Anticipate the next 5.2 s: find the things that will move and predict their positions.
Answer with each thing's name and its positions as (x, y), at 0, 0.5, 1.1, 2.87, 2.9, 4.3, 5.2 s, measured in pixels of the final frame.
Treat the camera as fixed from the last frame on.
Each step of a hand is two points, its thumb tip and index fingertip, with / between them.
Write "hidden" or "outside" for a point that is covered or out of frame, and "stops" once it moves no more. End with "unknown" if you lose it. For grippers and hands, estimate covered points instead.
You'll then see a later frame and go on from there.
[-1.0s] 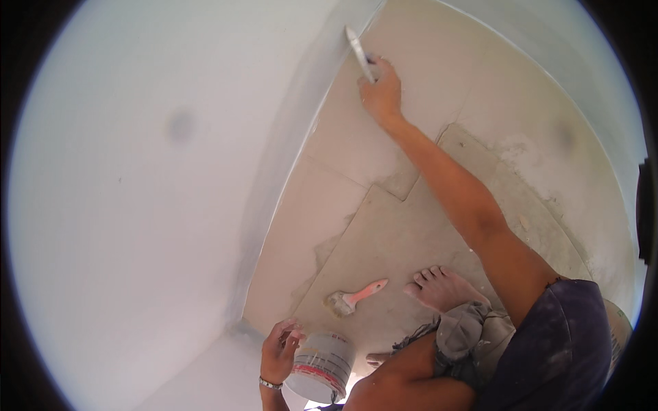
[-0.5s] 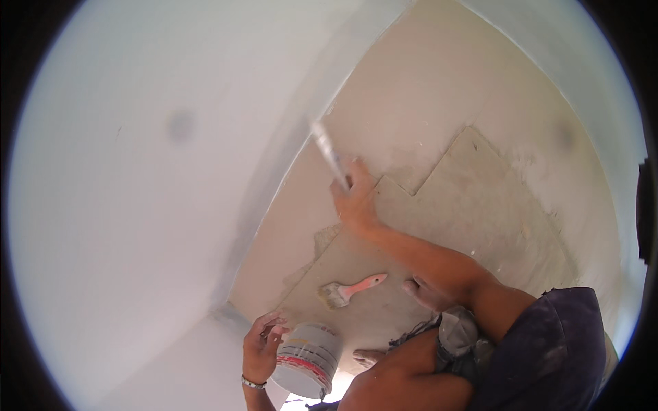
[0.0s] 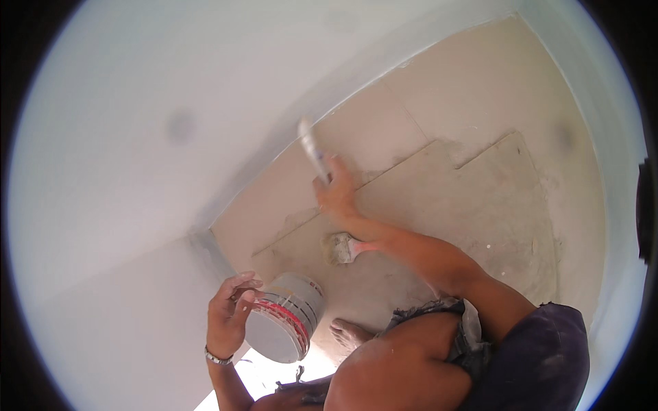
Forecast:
white paintbrush: (315, 154) (305, 216) (211, 297) (268, 281) (270, 281) (267, 272) (235, 229)
paint bucket with red handle: (284, 319) (274, 327) (262, 323) (262, 304) (263, 304) (265, 301) (286, 320)
left hand: (251, 293)/(250, 275) (231, 347)/(229, 339) (253, 329)/(245, 319) (225, 292)/(225, 282) (225, 292)/(226, 281) (234, 299)/(231, 293) (271, 342)/(263, 335)
right hand: (318, 177)/(324, 153) (326, 233)/(320, 203) (195, 320)/(194, 285) (268, 290)/(266, 271) (267, 287)/(265, 270) (261, 278)/(271, 268) (233, 237)/(244, 213)

